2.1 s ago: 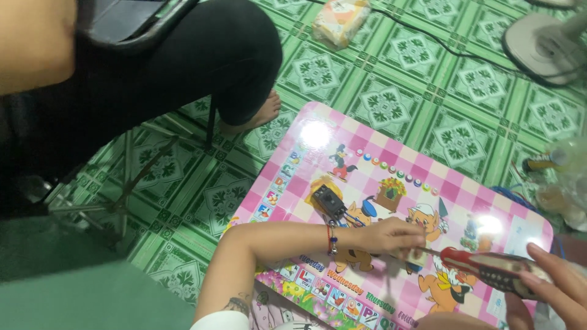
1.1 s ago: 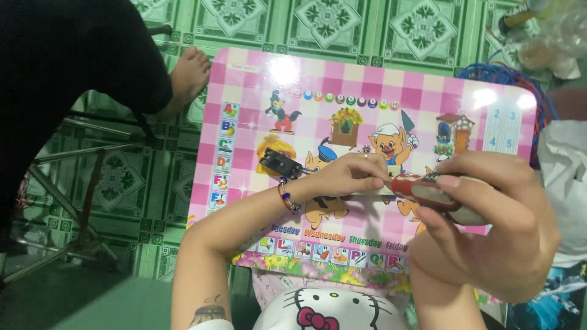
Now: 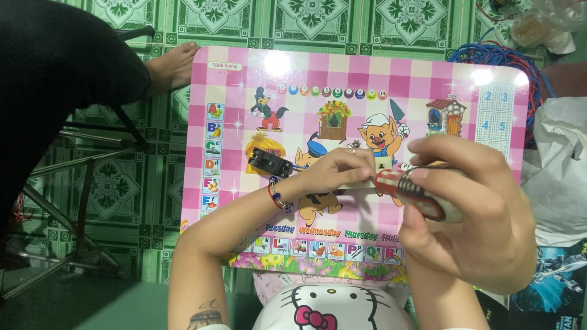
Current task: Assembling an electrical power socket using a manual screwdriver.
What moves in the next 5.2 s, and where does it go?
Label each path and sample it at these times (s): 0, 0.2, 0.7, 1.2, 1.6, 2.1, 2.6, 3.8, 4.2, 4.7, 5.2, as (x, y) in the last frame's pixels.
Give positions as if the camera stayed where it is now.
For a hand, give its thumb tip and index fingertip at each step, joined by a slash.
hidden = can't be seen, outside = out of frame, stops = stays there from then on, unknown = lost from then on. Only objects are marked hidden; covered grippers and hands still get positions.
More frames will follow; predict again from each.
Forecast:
screwdriver with stars-and-stripes handle: (405, 187) (399, 189) (390, 206) (412, 203) (411, 195) (415, 197) (405, 201) (410, 204) (409, 188) (405, 193) (396, 193)
cream three-outlet socket cover: (376, 169) (375, 169) (374, 170) (372, 173) (368, 176) (368, 178) (372, 175) (361, 192) (351, 194) (356, 190) (352, 192)
left hand: (368, 173)/(371, 185) (368, 176)/(367, 187) (364, 189)/(364, 187) (368, 189)/(372, 189) (367, 180)/(367, 184) (365, 186)/(363, 180) (367, 182)/(368, 187) (366, 189)/(368, 197) (359, 178)/(365, 194) (359, 180)/(365, 193) (359, 182)/(361, 189)
right hand: (398, 205)/(426, 171) (382, 214)/(405, 169) (378, 205)/(393, 184) (397, 219)/(445, 177) (440, 220)/(453, 196) (418, 212)/(474, 161) (416, 239)/(460, 216) (412, 218)/(448, 178) (446, 205)/(477, 171) (442, 218)/(478, 199) (420, 205)/(430, 183)

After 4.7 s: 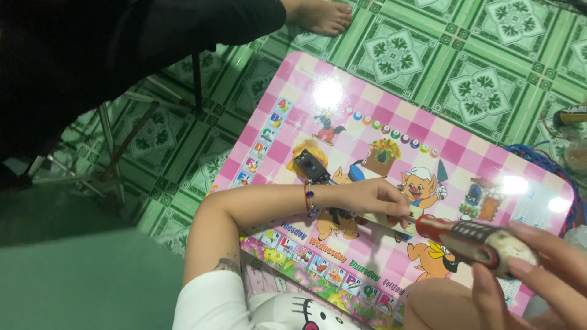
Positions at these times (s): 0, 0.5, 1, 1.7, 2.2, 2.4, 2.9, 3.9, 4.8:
screwdriver with stars-and-stripes handle: (453, 236) (444, 233) (459, 212) (456, 236) (416, 257) (426, 262) (425, 260) (421, 293) (460, 243)
cream three-outlet socket cover: (396, 221) (389, 223) (390, 218) (412, 216) (410, 222) (411, 224) (410, 224) (395, 227) (396, 218)
left hand: (404, 213)/(402, 227) (401, 216)/(399, 224) (400, 217)/(395, 210) (395, 232)/(397, 226) (397, 237)/(390, 237) (399, 233)/(392, 237) (403, 231)/(387, 238) (380, 227)/(385, 217) (395, 222)/(405, 216)
right hand: (479, 270)/(526, 260) (461, 252)/(484, 233) (476, 224)/(506, 193) (439, 266)/(503, 245) (411, 320)/(406, 266) (382, 297)/(420, 275) (422, 308)/(427, 298) outside/(445, 323) (458, 285)/(509, 245)

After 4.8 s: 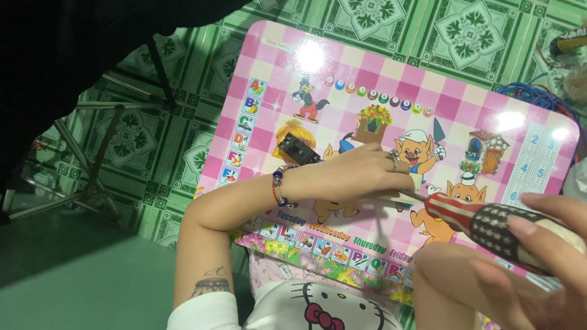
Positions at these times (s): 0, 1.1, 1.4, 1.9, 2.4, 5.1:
screwdriver with stars-and-stripes handle: (470, 220) (459, 220) (452, 225) (434, 237) (443, 246) hidden
cream three-outlet socket cover: (396, 191) (407, 188) (409, 190) (407, 193) (406, 190) (407, 172)
left hand: (396, 196)/(406, 188) (391, 199)/(394, 186) (398, 204)/(392, 189) (388, 205)/(390, 193) (387, 216)/(397, 193) (388, 170)/(392, 162)
right hand: (470, 266)/(528, 221) (439, 256)/(524, 206) (435, 264)/(504, 207) (409, 265)/(458, 247) (472, 297)/(465, 247) unknown

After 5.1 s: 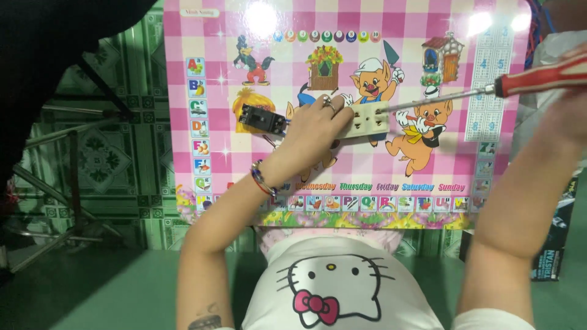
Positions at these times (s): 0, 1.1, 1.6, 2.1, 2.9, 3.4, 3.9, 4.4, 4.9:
screwdriver with stars-and-stripes handle: hidden (461, 95) (457, 93) (455, 92) (448, 95) (443, 101) (454, 92) (448, 95) (444, 100)
cream three-outlet socket cover: (363, 120) (362, 120) (362, 128) (352, 129) (358, 133) (370, 138) (363, 146) (360, 128) (354, 137)
left hand: (345, 123)/(346, 114) (348, 121)/(341, 115) (346, 121)/(339, 116) (327, 103)/(317, 100) (352, 151)/(355, 109) (362, 154)/(366, 117) (353, 157)/(359, 125) (361, 147)/(357, 106) (371, 148)/(358, 104)

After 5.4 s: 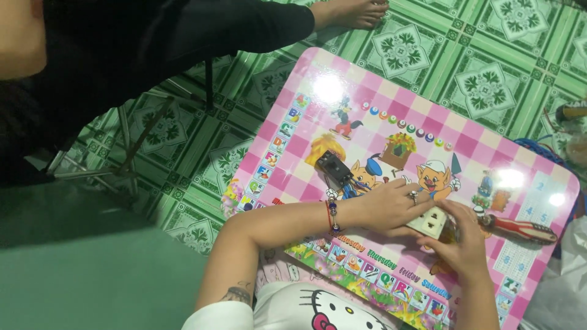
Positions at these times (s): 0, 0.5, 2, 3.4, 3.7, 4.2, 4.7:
screwdriver with stars-and-stripes handle: (500, 225) (500, 225) (510, 232) (544, 225) outside (556, 247) (488, 205)
cream three-outlet socket cover: (424, 220) (430, 214) (376, 133) stops
black socket base with brass contacts: hidden (451, 231) (462, 220) stops
small black wired circuit breaker: (334, 170) (334, 170) (381, 205) (380, 201) (392, 196) (382, 199) (375, 195)
left hand: (419, 234)/(434, 198) (427, 230)/(436, 191) (391, 219)/(400, 195) (389, 208)/(398, 190) (405, 214)/(425, 180) (431, 203)/(428, 217) (426, 198)/(420, 213)
right hand: (416, 245)/(439, 202) (415, 243)/(437, 206) (531, 258)/(566, 227) (500, 247)/(509, 236) (566, 231)/(544, 227) (577, 270)/(549, 270) (504, 215)/(539, 188)

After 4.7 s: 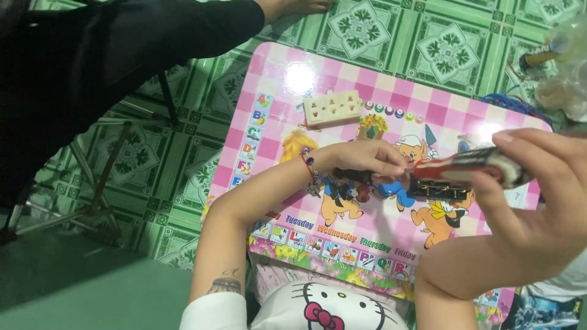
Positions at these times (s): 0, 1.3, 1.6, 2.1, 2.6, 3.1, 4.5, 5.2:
screwdriver with stars-and-stripes handle: (449, 169) (445, 177) (436, 182) (445, 175) (445, 191) (450, 194) (425, 189) (437, 180)
left hand: (402, 170)/(399, 186) (390, 187)/(391, 187) (387, 187)/(388, 187) (390, 189)/(386, 187) (392, 186)/(388, 186) (394, 182)/(396, 190) (383, 196)/(383, 187) (386, 191)/(385, 189)
right hand: (473, 175)/(502, 141) (464, 198)/(489, 172) (424, 203)/(448, 200) (413, 185)/(480, 170) (450, 220)/(483, 221) (444, 209)/(471, 194) (407, 222)/(448, 200) (453, 205)/(503, 176)

